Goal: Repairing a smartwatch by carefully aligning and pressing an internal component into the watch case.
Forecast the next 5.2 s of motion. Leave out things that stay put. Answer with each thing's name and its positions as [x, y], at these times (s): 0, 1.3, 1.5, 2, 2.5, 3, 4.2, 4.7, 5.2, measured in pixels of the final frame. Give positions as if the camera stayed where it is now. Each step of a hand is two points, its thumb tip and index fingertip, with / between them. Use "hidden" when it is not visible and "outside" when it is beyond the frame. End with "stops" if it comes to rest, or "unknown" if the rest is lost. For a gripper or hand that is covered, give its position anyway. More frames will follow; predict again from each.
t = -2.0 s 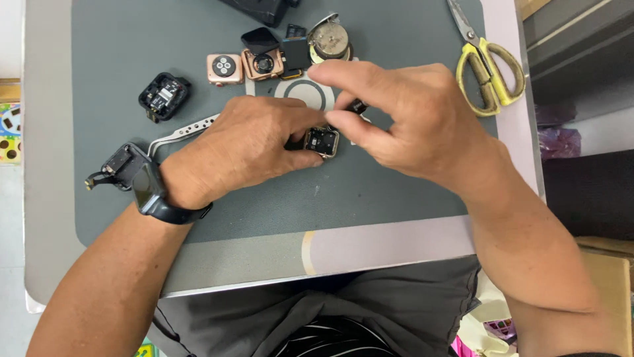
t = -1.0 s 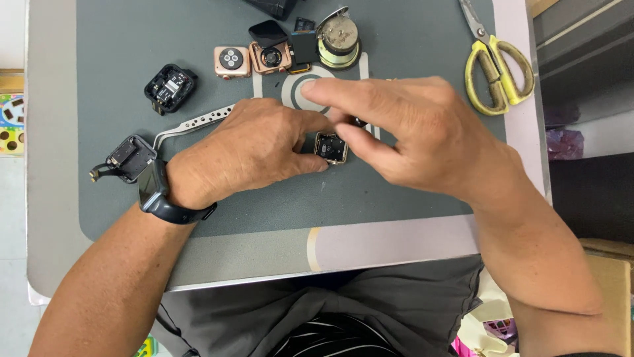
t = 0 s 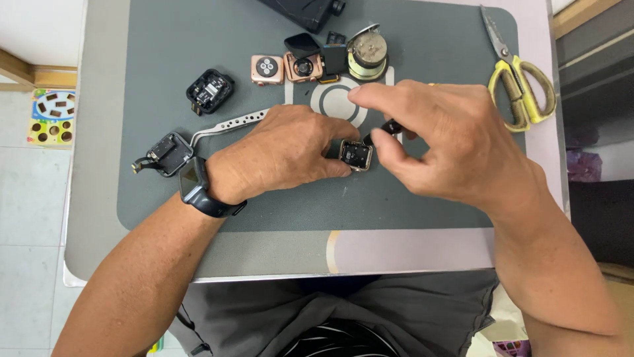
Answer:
left hand: [345, 170]/[347, 155] [347, 166]/[353, 135] [345, 166]/[354, 135] [344, 169]/[358, 143] [347, 175]/[347, 135] [344, 169]/[358, 135] [347, 169]/[341, 144] [346, 169]/[354, 136] [347, 170]/[348, 143]
right hand: [388, 121]/[360, 100] [382, 104]/[359, 76] [366, 105]/[364, 80] [379, 104]/[359, 88] [385, 118]/[358, 91] [379, 115]/[356, 101] [376, 115]/[361, 103] [387, 123]/[355, 103] [376, 114]/[359, 105]

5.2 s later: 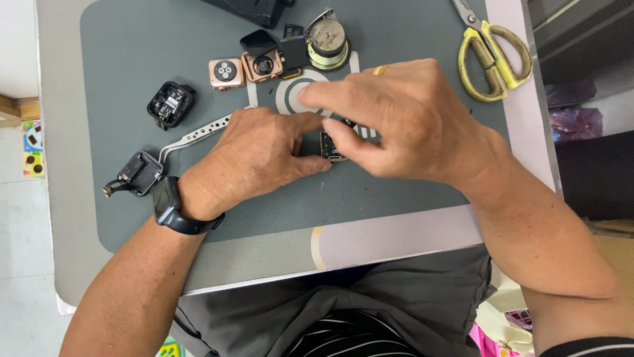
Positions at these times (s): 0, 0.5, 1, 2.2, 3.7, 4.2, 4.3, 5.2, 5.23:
open smartwatch case with gold rim: [332, 146] [341, 149] [333, 130] stops
small black screwdriver: [349, 123] [361, 120] [361, 107] [360, 106] [374, 98] [366, 96] [368, 92] [367, 103] [366, 104]
left hand: [323, 164]/[322, 136] [327, 167]/[329, 116] [333, 147]/[316, 116] [326, 144]/[321, 120] [322, 149]/[337, 107] [319, 148]/[334, 111] [320, 148]/[327, 123] [323, 149]/[335, 111] [323, 149]/[335, 112]
right hand: [335, 105]/[311, 99] [347, 106]/[323, 106] [339, 92]/[326, 84] [362, 96]/[318, 77] [358, 83]/[326, 59] [361, 85]/[318, 57] [352, 75]/[333, 58] [360, 87]/[324, 68] [358, 84]/[326, 69]

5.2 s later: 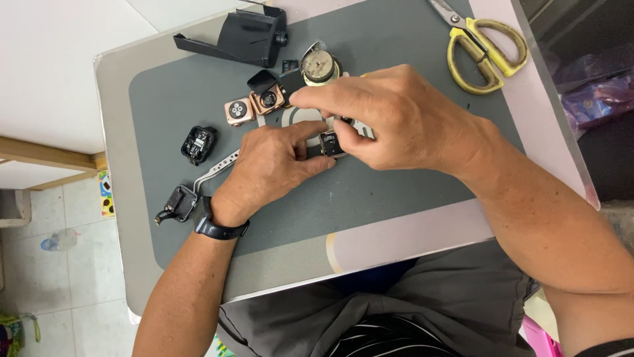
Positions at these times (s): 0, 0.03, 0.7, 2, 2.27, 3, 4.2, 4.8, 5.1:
right hand: [342, 106]/[302, 99] [340, 105]/[305, 99] [346, 110]/[300, 100] [332, 102]/[318, 99] [340, 102]/[315, 101] [348, 102]/[310, 97] [337, 100]/[315, 98] [344, 104]/[310, 108] [347, 110]/[304, 109]

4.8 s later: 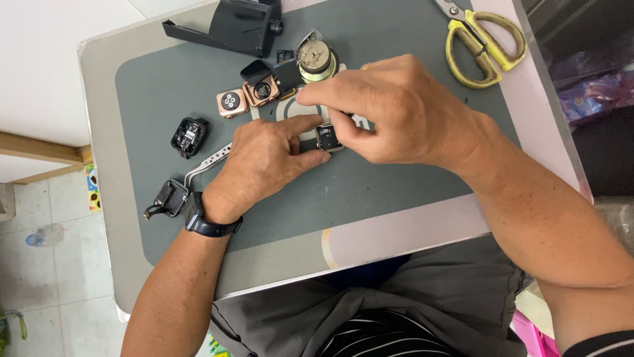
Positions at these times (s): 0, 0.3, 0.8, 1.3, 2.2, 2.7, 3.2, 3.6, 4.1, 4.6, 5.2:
small black screwdriver: [349, 115] [347, 115] [352, 110] [353, 108] [347, 116] [355, 104] [352, 110] [353, 109] [355, 100] [349, 116] [350, 113]
right hand: [342, 95]/[308, 98] [345, 101]/[301, 99] [332, 94]/[311, 92] [343, 92]/[311, 89] [334, 101]/[307, 102] [335, 93]/[324, 89] [348, 89]/[327, 100] [342, 89]/[314, 91] [354, 94]/[330, 77] [341, 110]/[302, 88] [339, 101]/[306, 100]

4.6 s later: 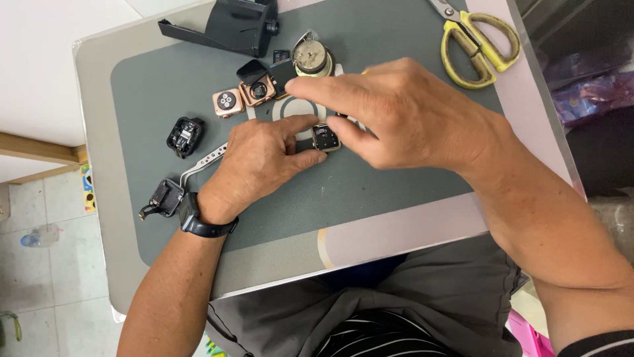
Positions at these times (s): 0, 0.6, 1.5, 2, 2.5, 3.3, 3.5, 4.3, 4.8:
small black screwdriver: [344, 116] [345, 113] [340, 114] [341, 115] [345, 111] [343, 109] [347, 104] [348, 100] [345, 105]
right hand: [336, 110]/[297, 89] [334, 101]/[301, 101] [331, 100]/[293, 97] [329, 103]/[298, 98] [331, 100]/[303, 93] [340, 108]/[294, 94] [327, 101]/[308, 86] [335, 97]/[308, 80] [339, 99]/[303, 83]

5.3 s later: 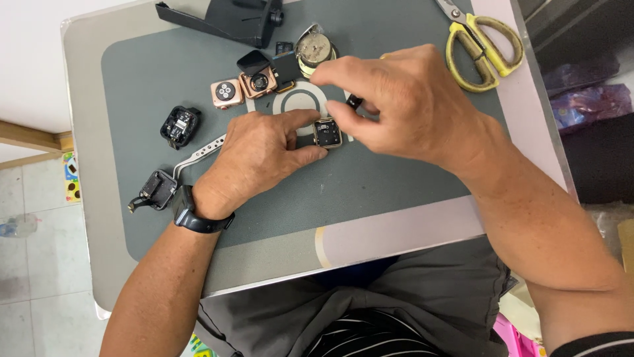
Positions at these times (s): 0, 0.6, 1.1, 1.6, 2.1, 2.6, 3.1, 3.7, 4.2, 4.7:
right hand: [338, 91]/[319, 79] [345, 96]/[314, 89] [346, 102]/[313, 88] [334, 90]/[330, 87] [345, 97]/[317, 91] [347, 92]/[315, 86] [345, 90]/[333, 80] [344, 107]/[313, 99] [338, 93]/[313, 83] [344, 104]/[303, 93]

